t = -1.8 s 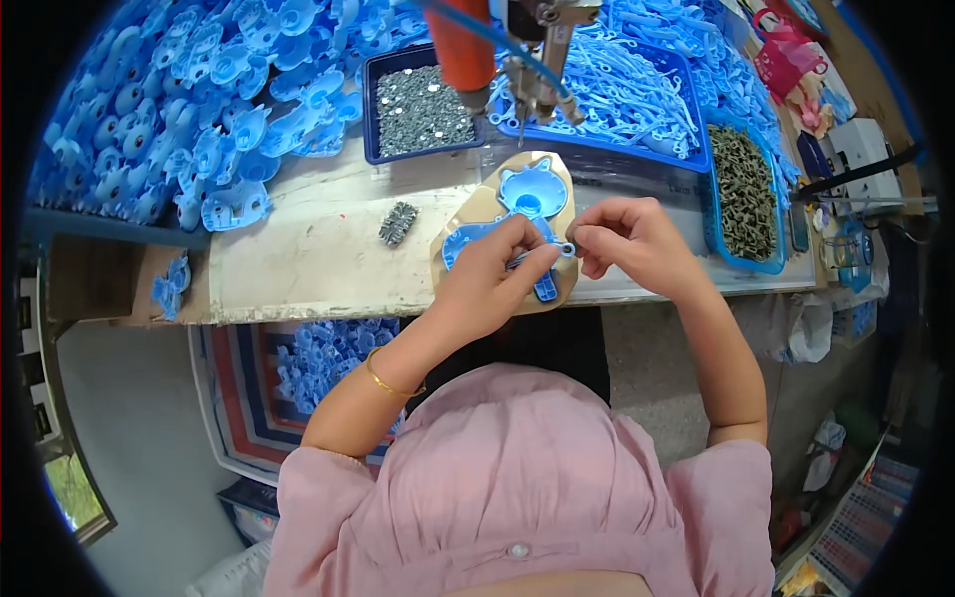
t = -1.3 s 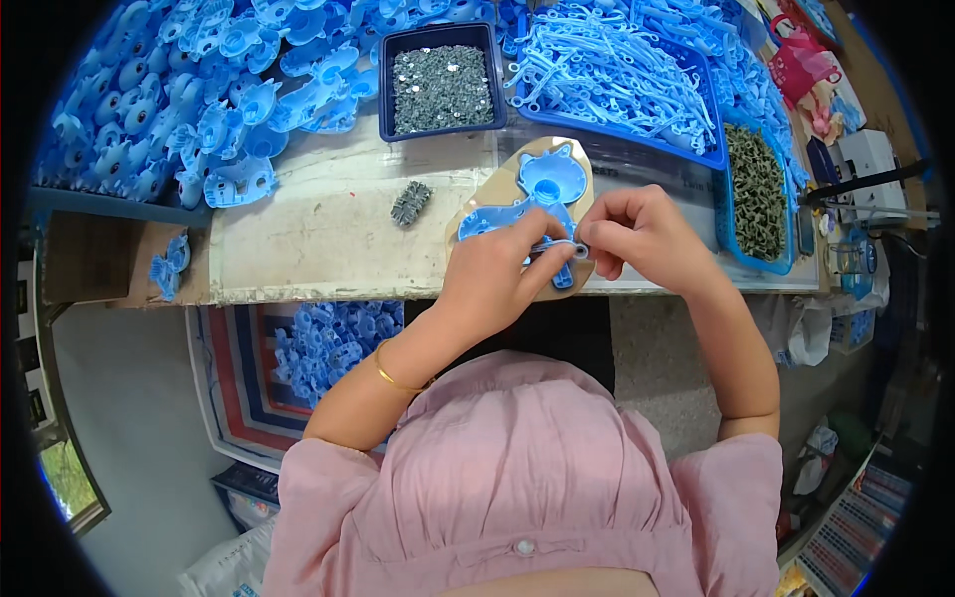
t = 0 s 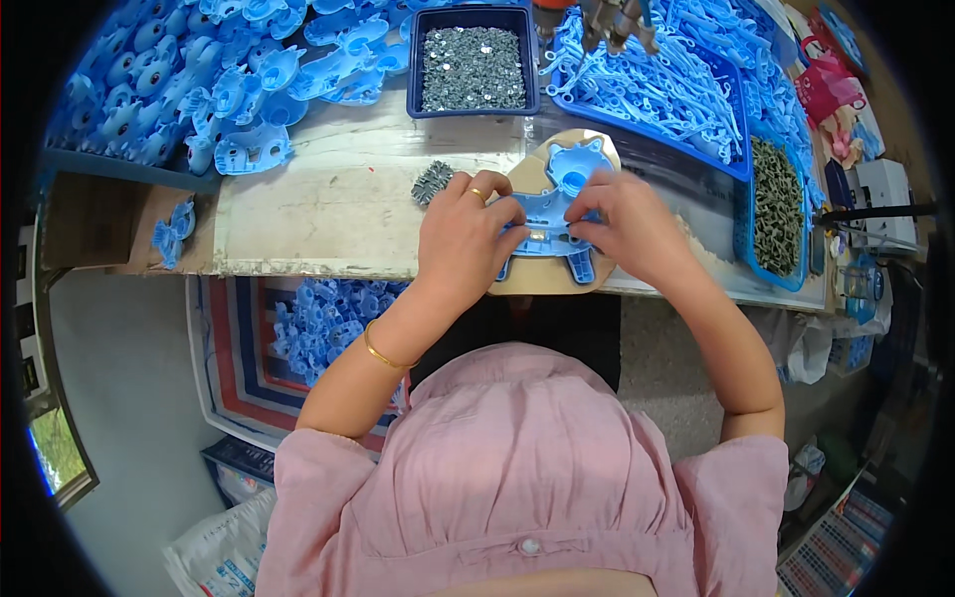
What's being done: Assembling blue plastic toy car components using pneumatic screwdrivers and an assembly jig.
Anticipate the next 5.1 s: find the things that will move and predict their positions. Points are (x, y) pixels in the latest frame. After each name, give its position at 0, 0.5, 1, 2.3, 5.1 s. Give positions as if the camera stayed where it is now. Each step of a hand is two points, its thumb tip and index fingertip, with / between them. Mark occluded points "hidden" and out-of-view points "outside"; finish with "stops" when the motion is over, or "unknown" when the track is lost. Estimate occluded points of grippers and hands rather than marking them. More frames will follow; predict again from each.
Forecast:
orange electric screwdriver: (554, 6) (554, 6) outside (598, 4) (580, 14)
black and silver pneumatic screwdriver: (618, 21) (618, 21) (618, 21) hidden (715, 118)
left hand: (519, 232)/(515, 222) (517, 188)/(502, 181) (475, 94)/(460, 87) (534, 197)/(527, 180) (565, 265)/(563, 239)
right hand: (580, 225)/(577, 211) (541, 56)/(561, 10) outside (506, 75)/(505, 14) (720, 43)/outside

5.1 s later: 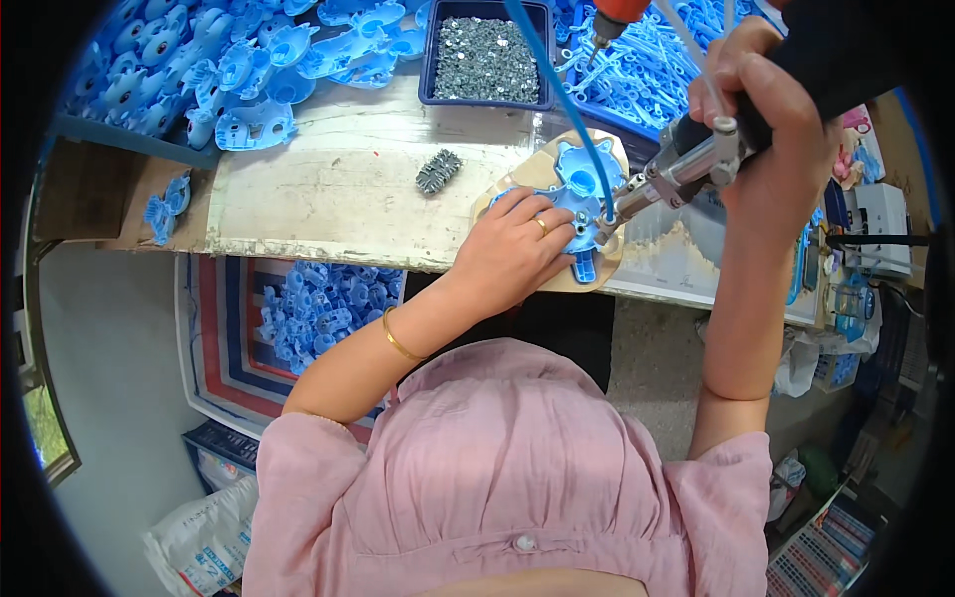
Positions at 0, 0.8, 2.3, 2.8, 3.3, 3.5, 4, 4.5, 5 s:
black and silver pneumatic screwdriver: (731, 127) (754, 126) (702, 140) (694, 152) (705, 136) (745, 130) (770, 123) (818, 139) (779, 109)
left hand: (567, 261)/(566, 235) (559, 260)/(560, 237) (555, 239)/(551, 229) (553, 239)/(550, 230) (557, 239)/(554, 237) (553, 235)/(549, 234) (524, 214)/(522, 207) (453, 173)/(446, 166) (591, 242)/(590, 218)
right hand: (750, 57)/(727, 8) (783, 5)/outside (741, 43)/outside (729, 56)/(743, 19) (811, 151)/(802, 81) unknown

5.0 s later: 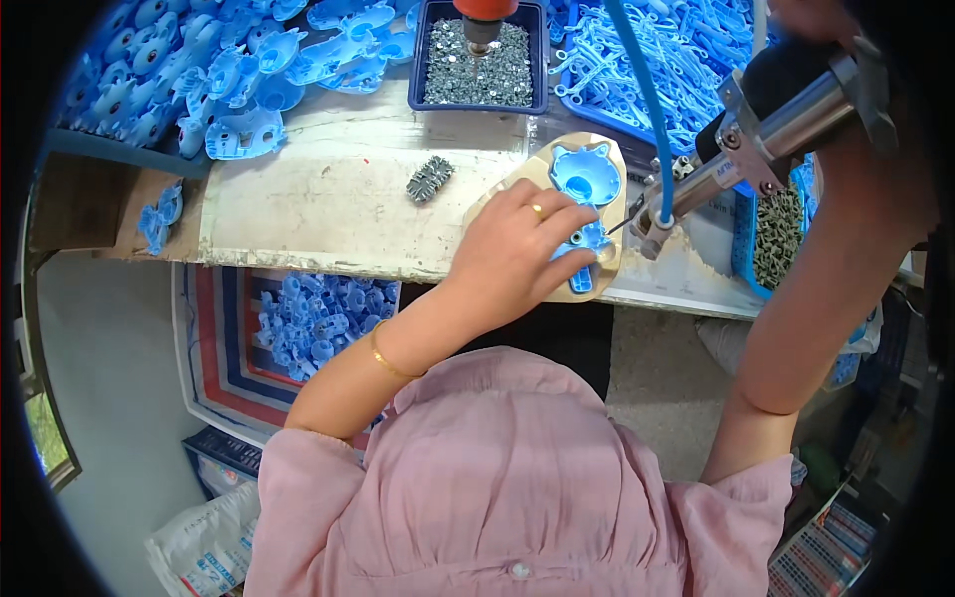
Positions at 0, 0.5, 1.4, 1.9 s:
blue animal-shaped toy body shell: (576, 213) (575, 197) (554, 211) (554, 210)
black and silver pneumatic screwdriver: (783, 112) (779, 112) (721, 152) (711, 170)
left hand: (586, 251)/(586, 226) (615, 267)/(605, 252) (555, 269)/(551, 265) (559, 266)/(553, 256)

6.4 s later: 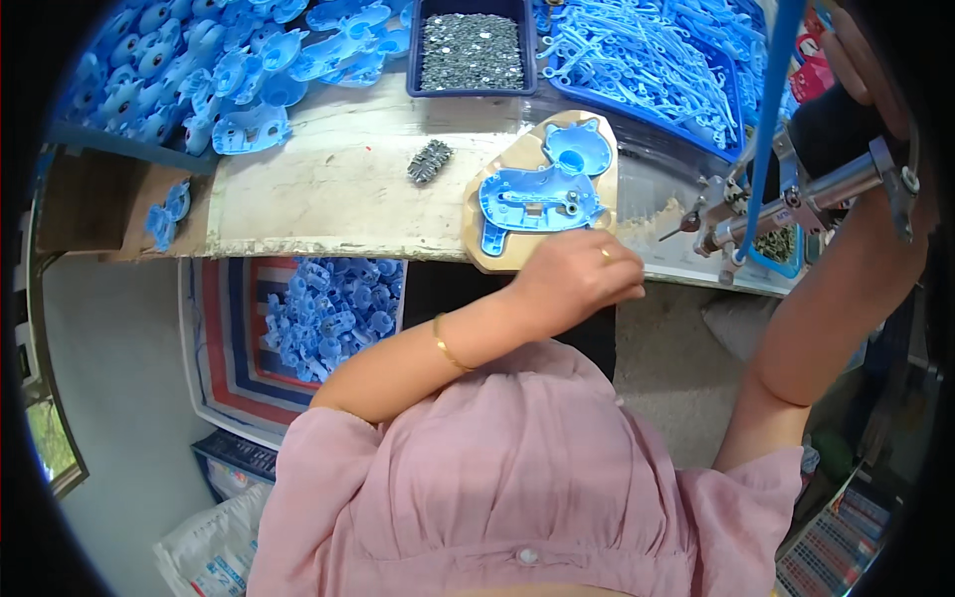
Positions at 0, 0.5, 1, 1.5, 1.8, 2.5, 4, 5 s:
blue animal-shaped toy body shell: (554, 185) (554, 185) (572, 180) (574, 170) (569, 176) (535, 185) (549, 191) (565, 189)
blue toy leg piece: hidden (582, 245) (582, 245) (580, 235) (616, 273) (217, 184) hidden hidden
left hand: (633, 292)/(629, 281) (447, 163)/(445, 144) (573, 233)/(573, 215) (572, 221)/(569, 207) (565, 232)/(572, 215) (199, 182)/(204, 180) (447, 224)/(462, 216) (536, 238)/(541, 216)

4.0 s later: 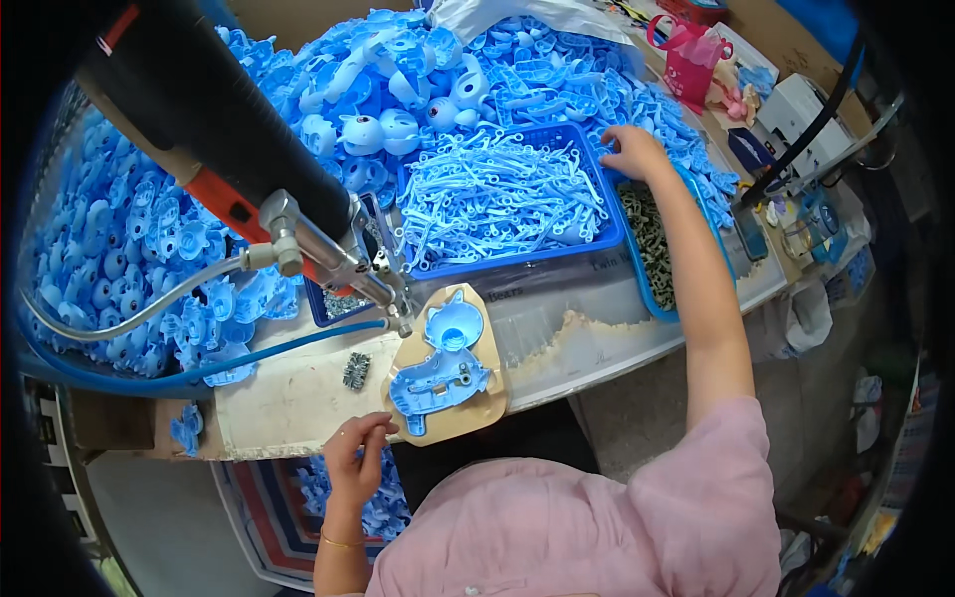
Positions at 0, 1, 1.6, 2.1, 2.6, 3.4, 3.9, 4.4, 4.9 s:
blue animal-shaped toy body shell: (445, 367) (456, 360) (457, 361) (458, 349) (456, 349) (459, 359) (459, 358) (457, 358) (453, 363)
black and silver pneumatic screwdriver: (239, 127) (239, 127) (239, 127) (239, 127) (239, 127) (239, 127) (376, 95) (440, 131) (489, 191)
blue toy leg piece: hidden (509, 404) (480, 404) stops
left hand: (375, 426)/(384, 416) (450, 408)/(444, 392) (451, 407)/(442, 390) (474, 396)/(457, 370) (474, 398)/(457, 370) (474, 403)/(454, 377) (463, 405)/(452, 387) (462, 405)/(458, 389) (450, 399)/(440, 381)
right hand: (607, 162)/(606, 144) (537, 403)/(523, 393) (502, 415)/(491, 403) (492, 384)/(476, 371) (479, 364)/(474, 348) (439, 302)/(432, 286) (226, 14)/outside outside/(263, 5) (244, 121)/(279, 38)

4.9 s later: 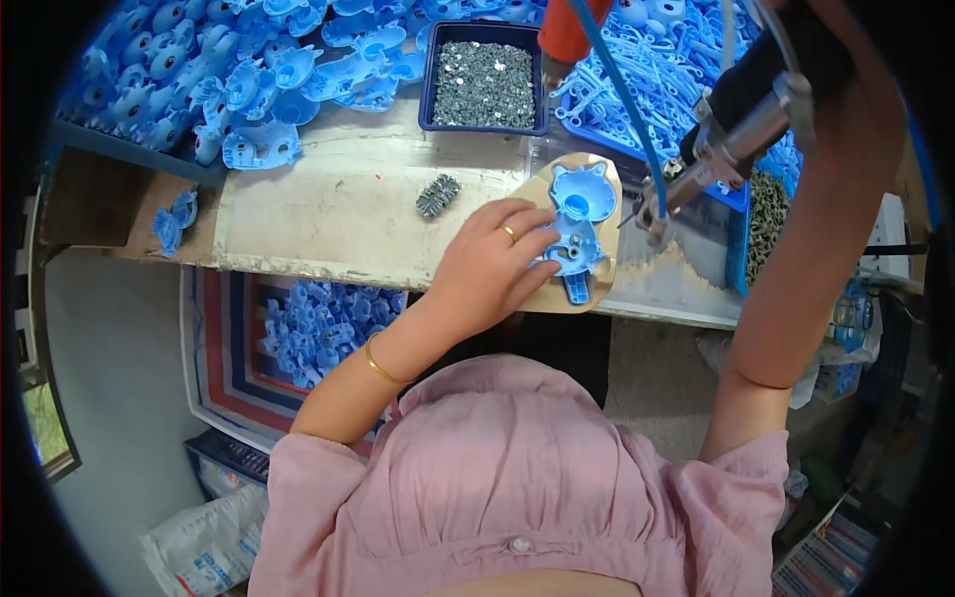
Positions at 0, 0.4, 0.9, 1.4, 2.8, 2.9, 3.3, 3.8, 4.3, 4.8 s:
blue animal-shaped toy body shell: (571, 230) (561, 231) (569, 234) (563, 226) (555, 236) (560, 241) (314, 348) hidden hidden hidden
black and silver pneumatic screwdriver: (761, 104) (756, 127) (752, 138) (708, 153) (656, 4) stops
blue toy leg piece: (576, 288) (576, 288) (576, 288) (576, 288) (580, 302) (575, 313) hidden hidden hidden hidden
blue toy leg piece: hidden hidden hidden hidden hidden hidden hidden (730, 112) (600, 241) (503, 241)
left hand: (551, 267)/(552, 243) (530, 281)/(533, 219) (563, 289)/(566, 231) (561, 286)/(558, 252) (551, 294)/(564, 273) (549, 300)/(561, 276) (320, 381)/(309, 313) (601, 273)/(628, 229) (578, 283)/(615, 252) (495, 289)/(513, 261)

